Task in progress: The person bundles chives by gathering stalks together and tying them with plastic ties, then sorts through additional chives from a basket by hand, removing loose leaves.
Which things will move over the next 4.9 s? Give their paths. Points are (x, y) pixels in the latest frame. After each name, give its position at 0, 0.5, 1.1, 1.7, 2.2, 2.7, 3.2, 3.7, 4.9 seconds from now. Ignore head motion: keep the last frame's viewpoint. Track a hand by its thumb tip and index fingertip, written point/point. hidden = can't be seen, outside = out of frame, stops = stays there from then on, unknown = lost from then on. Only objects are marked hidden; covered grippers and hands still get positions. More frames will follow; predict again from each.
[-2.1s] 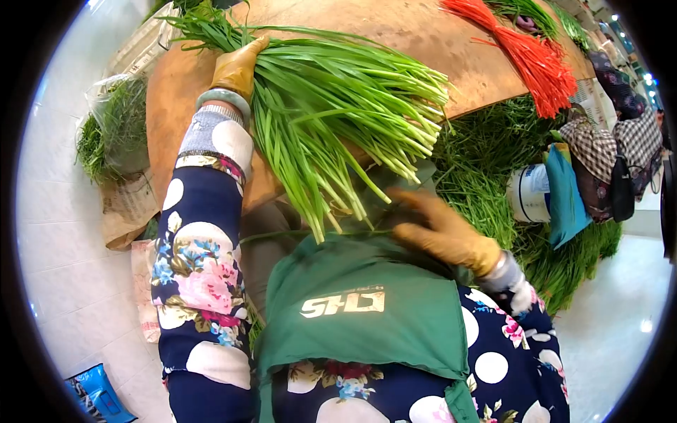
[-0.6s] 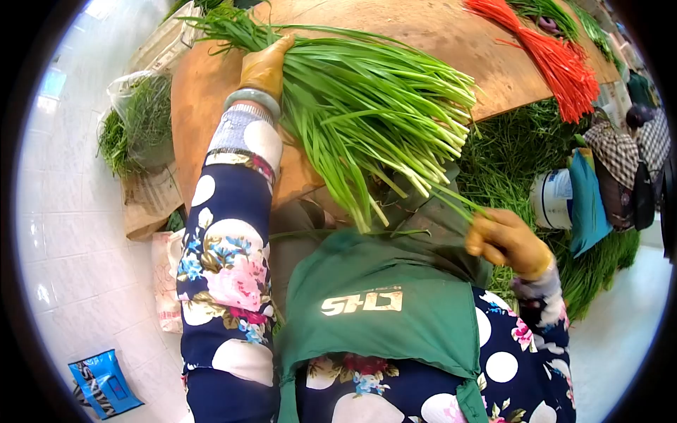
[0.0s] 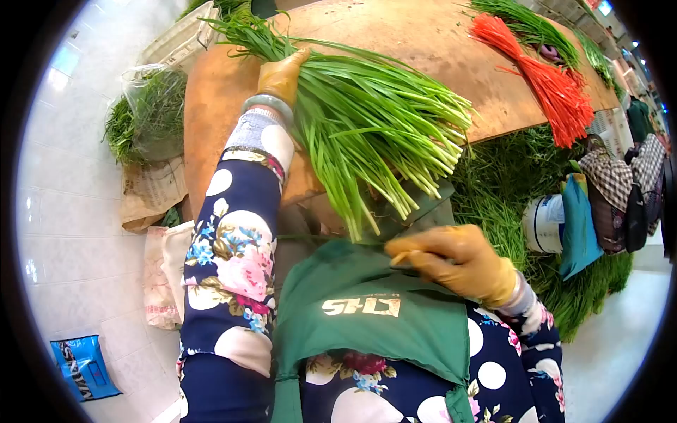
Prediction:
large bunch of chives: (358, 114) (349, 116) (359, 91) (315, 121) (292, 127) (322, 93) (293, 129) (327, 110) (471, 73)
left hand: (304, 49)/(304, 62) (295, 51)/(297, 65) (297, 16)/(308, 22) (226, 23)/(252, 7) (204, 40)/(222, 12) (218, 18)/outside (206, 25)/outside (213, 19)/outside outside
right hand: (414, 259)/(401, 241) (424, 271)/(426, 272) (451, 131)/(452, 114) (504, 205)/(510, 176) (531, 196)/(517, 218) (429, 150)/(412, 130) (550, 205)/(544, 209) (424, 214)/(411, 192) (546, 133)/(505, 131)

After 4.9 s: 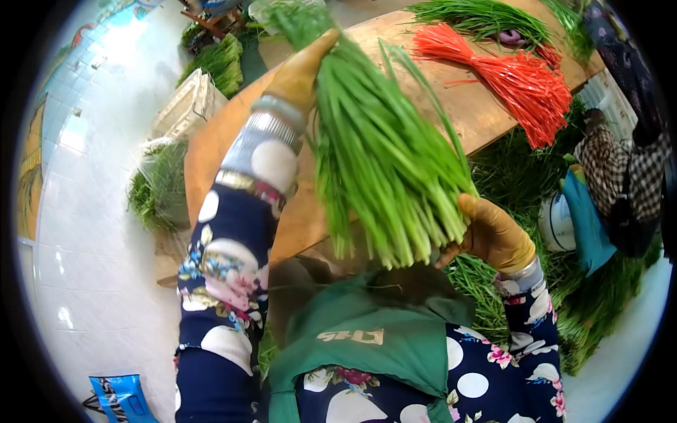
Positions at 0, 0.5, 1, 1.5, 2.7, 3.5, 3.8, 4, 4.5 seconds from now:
large bunch of chives: (376, 148) (355, 122) stops
small bunch of chives: hidden hidden hidden (328, 202) (201, 241) (288, 226) (283, 229) (279, 227) (270, 229)
left hand: (328, 45)/(339, 51) (255, 103)/(255, 101) (317, 298)/(326, 287) (312, 275)/(329, 255) (221, 255)/(244, 238) (326, 253)/(343, 245) (319, 260)/(330, 265) (312, 261)/(323, 270) (297, 266)/(320, 281)
right hand: (467, 203)/(425, 203) (487, 208)/(478, 179) (397, 203)/(396, 195) (350, 252)/(369, 250) (377, 250)/(385, 236) (372, 267)/(382, 270) (476, 269)/(487, 265) (368, 239)/(370, 241) (503, 288)/(498, 292)

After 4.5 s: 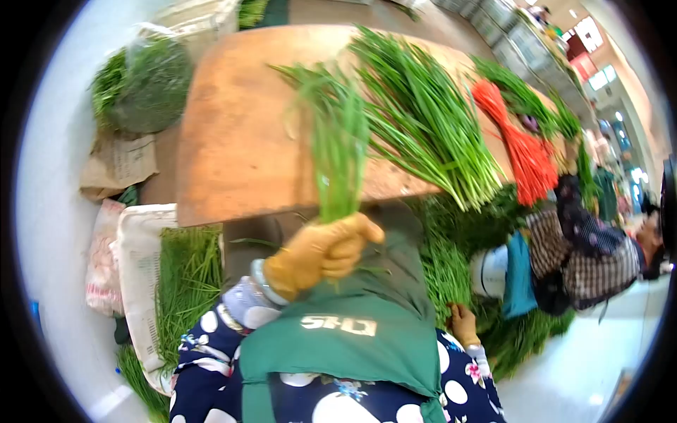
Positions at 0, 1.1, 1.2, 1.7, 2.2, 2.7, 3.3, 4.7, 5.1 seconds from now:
small bunch of chives: (338, 164) (175, 136) (136, 138) (258, 169) (292, 155) (317, 161) (331, 164) (337, 161) (363, 169)
left hand: (357, 215)/(377, 240) (190, 191)/(224, 211) (147, 187)/(176, 212) (289, 197)/(319, 193) (319, 189)/(345, 188) (347, 209)/(369, 209) (369, 209)/(376, 206) (363, 203)/(379, 206) (396, 223)/(400, 220)
right hand: (453, 304)/(446, 307) (381, 225)/(377, 208) (312, 163)/(325, 162) (337, 171)/(348, 173) (442, 207)/(452, 204) (447, 203)/(429, 219) (417, 234)/(419, 242) (441, 216)/(449, 223) (401, 242)/(399, 248)

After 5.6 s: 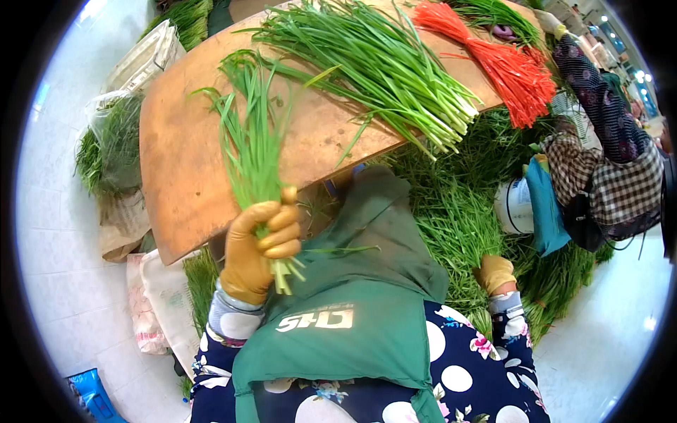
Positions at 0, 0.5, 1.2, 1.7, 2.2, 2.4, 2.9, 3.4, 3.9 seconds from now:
small bunch of chives: (254, 164) (200, 164) (188, 170) (167, 164) (158, 171) (159, 172) (166, 192) (166, 180) (157, 169)
left hand: (272, 201)/(302, 186) (219, 186)/(250, 166) (201, 173)/(226, 154) (184, 174)/(205, 165) (175, 177)/(191, 174) (171, 175)/(187, 172) (172, 172)/(193, 165) (175, 170)/(194, 167) (173, 170)/(190, 159)
right hand: (472, 264)/(480, 261) (410, 149)/(423, 149) (417, 140)/(392, 166) (395, 238)/(391, 242) (311, 223)/(312, 221) (317, 225)/(318, 224) (334, 225)/(337, 223) (327, 230)/(330, 229) (330, 232)/(334, 225)

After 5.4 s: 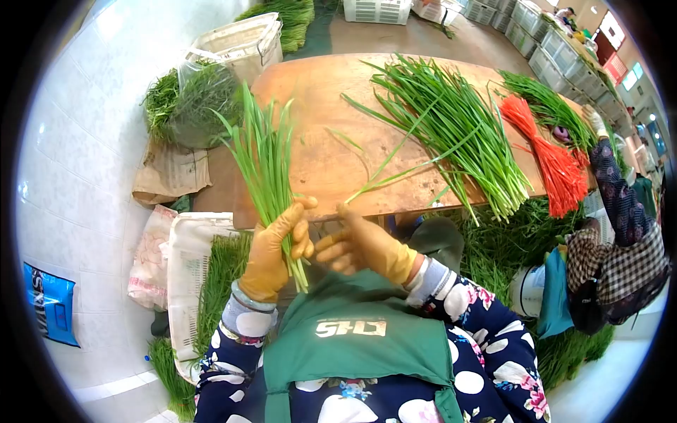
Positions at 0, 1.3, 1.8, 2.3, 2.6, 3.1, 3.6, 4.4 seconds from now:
small bunch of chives: (267, 180) (371, 152) (412, 172) (391, 170) (391, 175) (384, 181) (404, 175) (372, 181)
left hand: (296, 207)/(312, 204) (396, 185)/(419, 180) (428, 205)/(442, 204) (412, 207)/(426, 204) (410, 212)/(422, 211) (404, 216)/(415, 218) (423, 207)/(435, 206) (396, 215)/(402, 212)
right hand: (342, 203)/(324, 248) (478, 220)/(489, 226) (441, 263)/(442, 267) (493, 201)/(498, 196) (491, 213)/(498, 207) (472, 223)/(480, 221) (460, 254)/(465, 254) (443, 232)/(432, 244)

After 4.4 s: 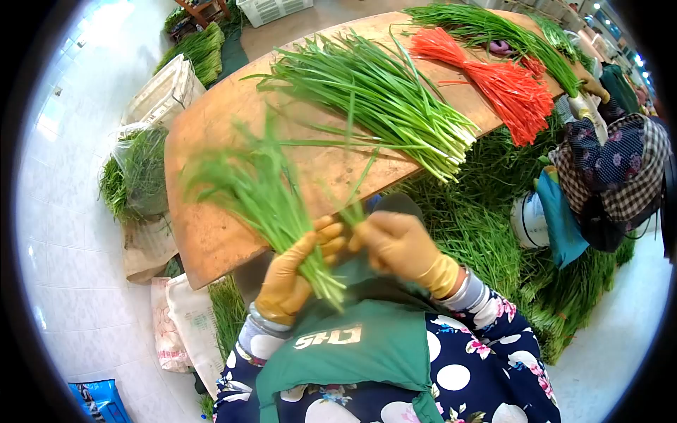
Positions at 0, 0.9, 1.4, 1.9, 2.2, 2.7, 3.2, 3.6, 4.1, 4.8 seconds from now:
small bunch of chives: (270, 206) (268, 199) (289, 191) (284, 193) (289, 192) (294, 189) (292, 190) (288, 183) (272, 189) (275, 196)
left hand: (305, 231)/(320, 220) (303, 225)/(326, 215) (337, 223)/(347, 213) (319, 219)/(341, 215) (341, 232)/(359, 220) (352, 224)/(364, 216) (345, 222)/(358, 217) (338, 219)/(360, 211) (315, 217)/(334, 216) (323, 220)/(339, 210)
right hand: (361, 231)/(359, 245) (400, 189)/(403, 195) (413, 246)/(413, 250) (398, 206)/(411, 197) (373, 235)/(382, 235) (421, 253)/(418, 263) (403, 251)/(398, 256) (440, 211)/(443, 193) (436, 241)/(447, 241) (344, 270)/(353, 267)

